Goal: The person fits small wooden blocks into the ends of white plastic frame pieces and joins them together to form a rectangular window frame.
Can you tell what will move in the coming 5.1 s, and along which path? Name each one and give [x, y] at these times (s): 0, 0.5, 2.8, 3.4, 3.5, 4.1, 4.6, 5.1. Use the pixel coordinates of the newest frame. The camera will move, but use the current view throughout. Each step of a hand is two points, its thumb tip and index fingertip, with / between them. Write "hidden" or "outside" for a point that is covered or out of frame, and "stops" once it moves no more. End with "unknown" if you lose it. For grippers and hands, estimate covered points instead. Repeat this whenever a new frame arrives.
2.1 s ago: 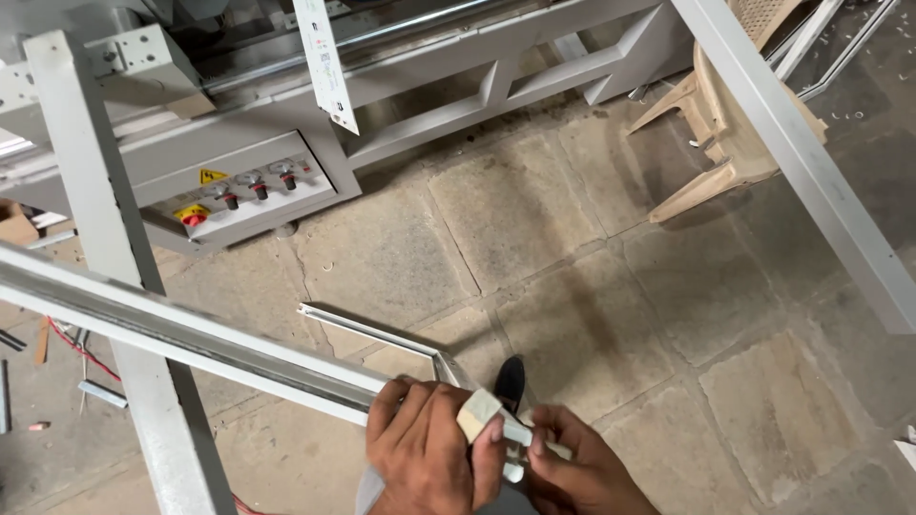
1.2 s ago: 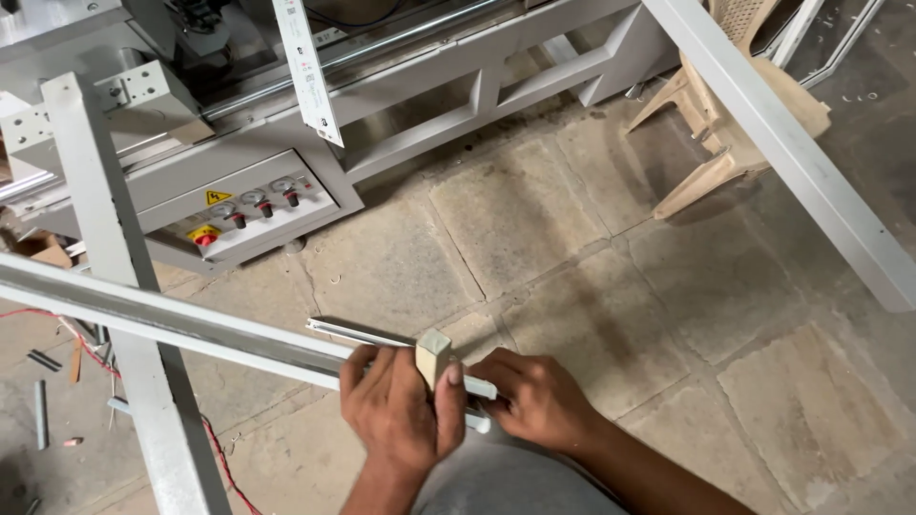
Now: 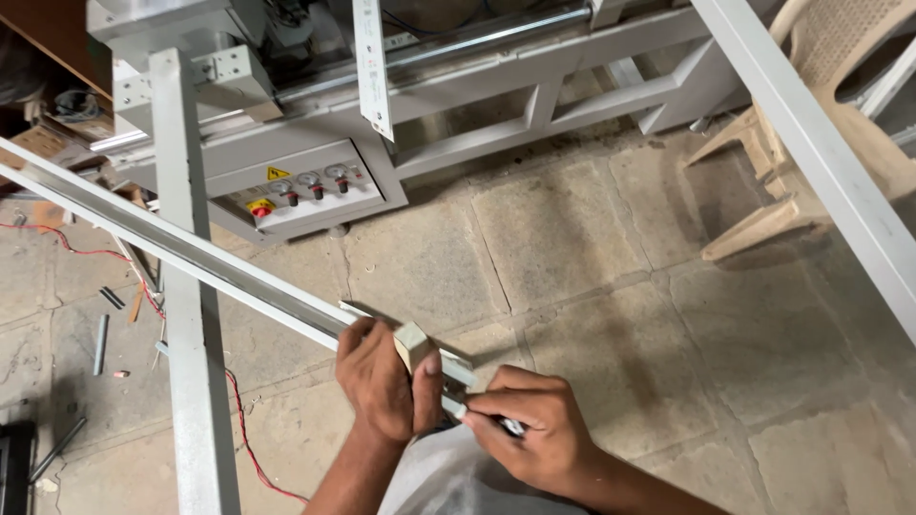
white plastic window frame: [229, 273] [224, 265] [367, 275] [422, 316] [440, 317] [437, 329] [376, 331] [360, 335]
small wooden block: [412, 348] [412, 355] [276, 292] [354, 330] [377, 329] [328, 283] [253, 301] [274, 326]
small wooden block: [512, 425] [511, 379] hidden [501, 325] [486, 290] [496, 258] [421, 295] [398, 348]
left hand: [429, 351]/[421, 342] [391, 365]/[394, 338] [327, 256]/[317, 264] [415, 309]/[385, 314] [436, 309]/[403, 310] [345, 292]/[305, 263] [365, 293]/[332, 275] [364, 342]/[337, 315]
right hand: [473, 418]/[472, 407] [456, 398]/[456, 344] unknown

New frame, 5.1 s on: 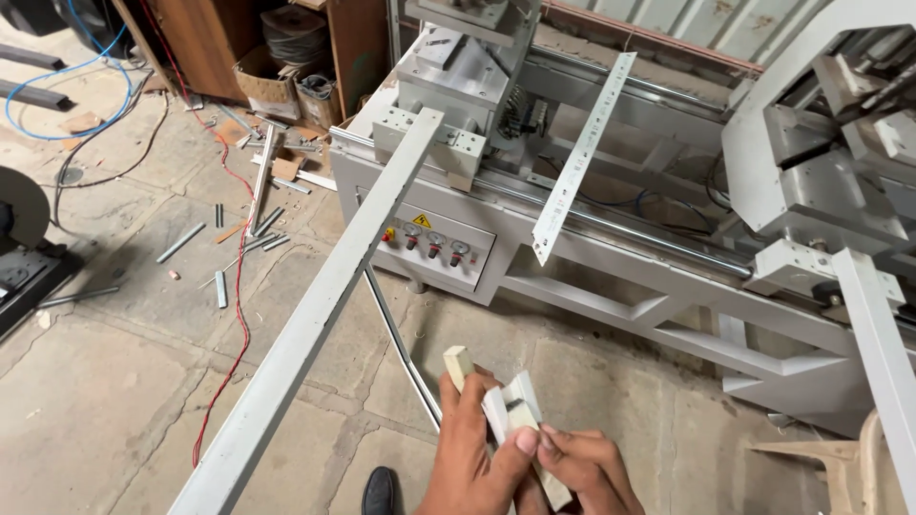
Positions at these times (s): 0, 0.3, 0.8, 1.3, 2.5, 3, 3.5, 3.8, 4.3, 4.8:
white plastic window frame: [515, 422] [518, 427] [522, 431] [520, 433] [534, 453] [539, 460] [525, 376] [568, 356] [568, 293] [621, 352]
small wooden block: [459, 368] [457, 364] [462, 369] [455, 367] [476, 356] [470, 328] [429, 226] [528, 357] hidden hidden
small wooden block: [538, 455] [544, 464] [530, 442] [535, 456] [532, 432] [529, 415] [504, 292] [519, 144] [478, 138] [626, 212]
left hand: [530, 432]/[502, 391] [530, 435]/[506, 396] [519, 429]/[512, 395] [517, 417]/[505, 378] [524, 423]/[517, 377] [519, 391]/[513, 352] [500, 256]/[482, 240] [597, 371]/[576, 356] [569, 223]/[575, 234] outside/[675, 451]
right hand: [527, 460]/[536, 444] [541, 465]/[547, 459] [550, 464]/[542, 403] [552, 467]/[522, 411] [535, 462]/[523, 423] [535, 439]/[516, 392] [534, 512]/[546, 468] [583, 432]/[576, 402] outside outside

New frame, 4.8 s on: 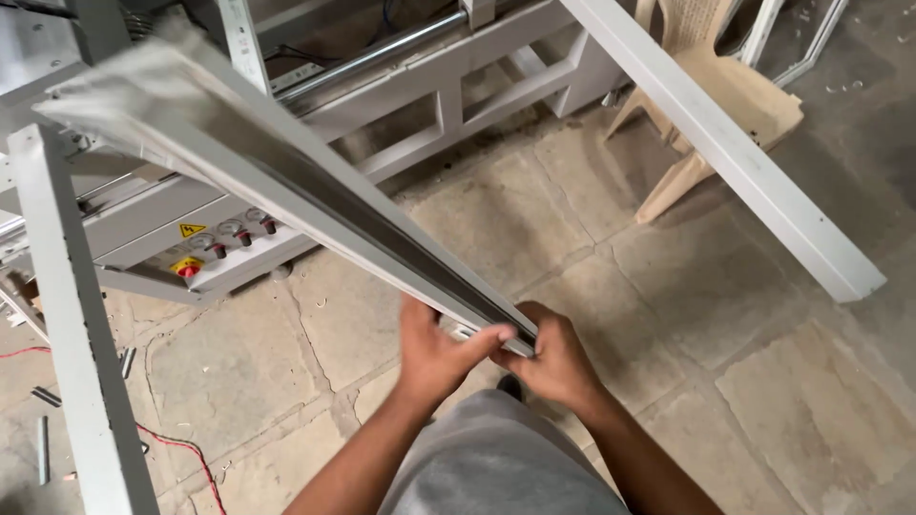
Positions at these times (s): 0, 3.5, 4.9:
white plastic window frame: [343, 222] [331, 231] [321, 208]
small wooden block: hidden [448, 341] [542, 333]
left hand: [499, 324]/[436, 260] [319, 190]/[354, 205] [311, 191]/[339, 199]
right hand: [494, 350]/[504, 317] [513, 363]/[479, 317] [515, 306]/[511, 279]

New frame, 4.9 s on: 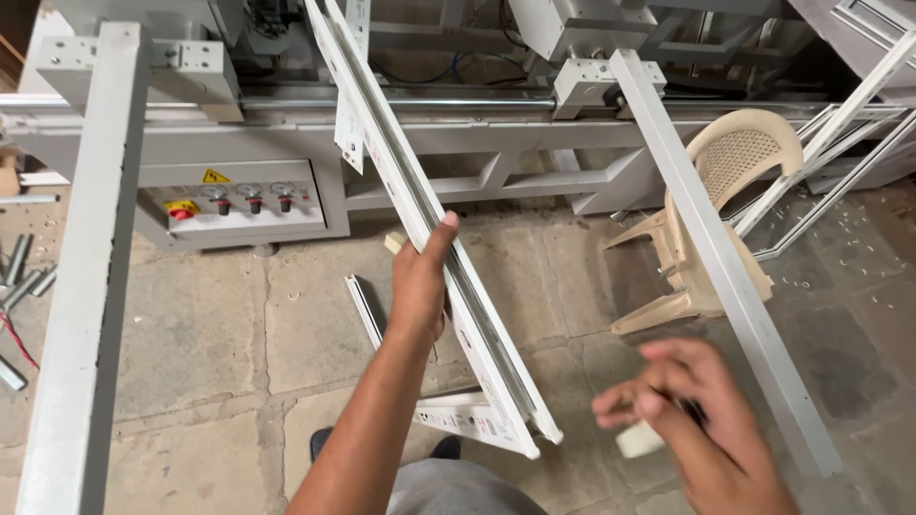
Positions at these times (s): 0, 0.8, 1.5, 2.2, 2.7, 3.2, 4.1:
white plastic window frame: [437, 236] [442, 236] [402, 221] [399, 219] [422, 265] [485, 311] [506, 402]
small wooden block: [395, 245] [523, 242] [479, 246] [462, 237] [253, 171] [361, 260] [432, 361]
small wooden block: [651, 433] hidden hidden hidden hidden hidden [576, 390]
left hand: [448, 221]/[446, 232] [487, 287]/[491, 270] [468, 326]/[464, 292] [468, 310]/[463, 284] [276, 112]/[307, 130] [431, 242]/[408, 231] [528, 402]/[493, 331]
right hand: [632, 399]/[627, 373] [519, 340]/[526, 332] [505, 358]/[504, 328] [516, 358]/[558, 316] unknown

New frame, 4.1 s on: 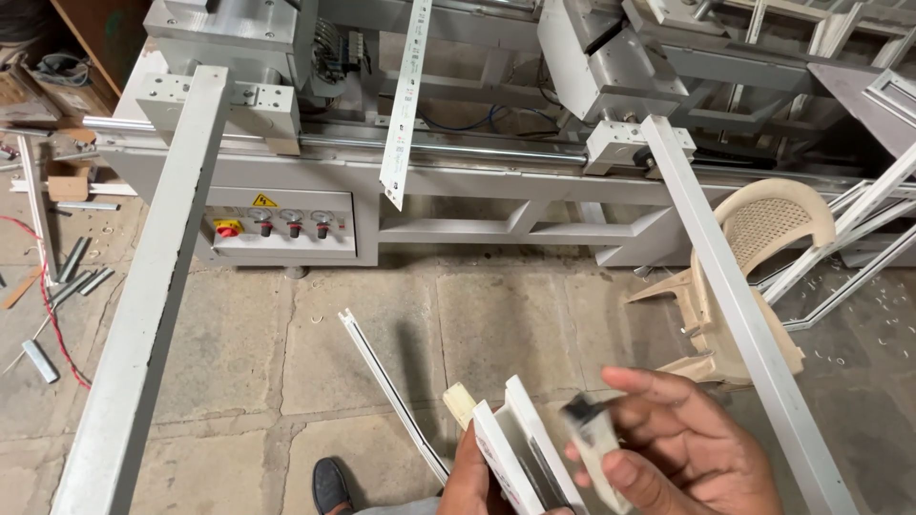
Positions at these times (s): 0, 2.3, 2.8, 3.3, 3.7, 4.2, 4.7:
white plastic window frame: [530, 458] [561, 508] [553, 498] [538, 502] [545, 504] [512, 461] [424, 320]
small wooden block: [461, 406] [502, 444] [492, 427] [474, 419] [482, 417] [444, 373] [405, 338]
small wooden block: [601, 455] hidden [547, 509] outside outside [515, 468] [302, 151]
left hand: [552, 460]/[521, 383] [572, 488]/[575, 496] [537, 458]/[552, 467] [558, 494]/[530, 467] [567, 498]/[535, 469] [504, 460]/[508, 420] [453, 323]/[447, 322]

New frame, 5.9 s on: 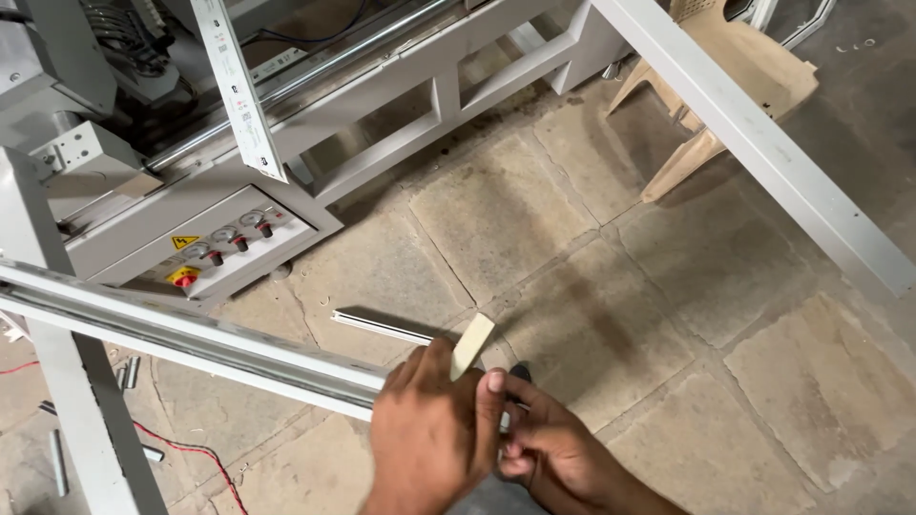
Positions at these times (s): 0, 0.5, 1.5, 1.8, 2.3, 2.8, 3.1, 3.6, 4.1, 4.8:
white plastic window frame: [222, 351] [189, 359] [177, 368] [208, 355] [253, 346] [200, 361] [178, 355] [433, 363] [414, 355] [376, 338]
small wooden block: [471, 346] [383, 409] [294, 430] [378, 384] [459, 333] [453, 393] [450, 390] [647, 202] [820, 176] [897, 207]
small wooden block: hidden hidden hidden [477, 474] [610, 368] [498, 402] [492, 409] [675, 189] [830, 169] [912, 199]
left hand: [496, 374]/[477, 384] [487, 396]/[473, 408] [520, 439]/[501, 426] [493, 429]/[479, 413] [495, 408]/[475, 363] [472, 438]/[401, 312] [476, 429]/[395, 313] [384, 352]/[374, 304] unknown
right hand: [505, 431]/[481, 384] [496, 443]/[489, 409] [532, 430]/[517, 439] [540, 483]/[549, 487] [568, 402]/[551, 386] [458, 393]/[452, 343] [447, 389]/[439, 317] [538, 264]/[565, 219] [787, 197]/[797, 182] [567, 363]/[564, 379]

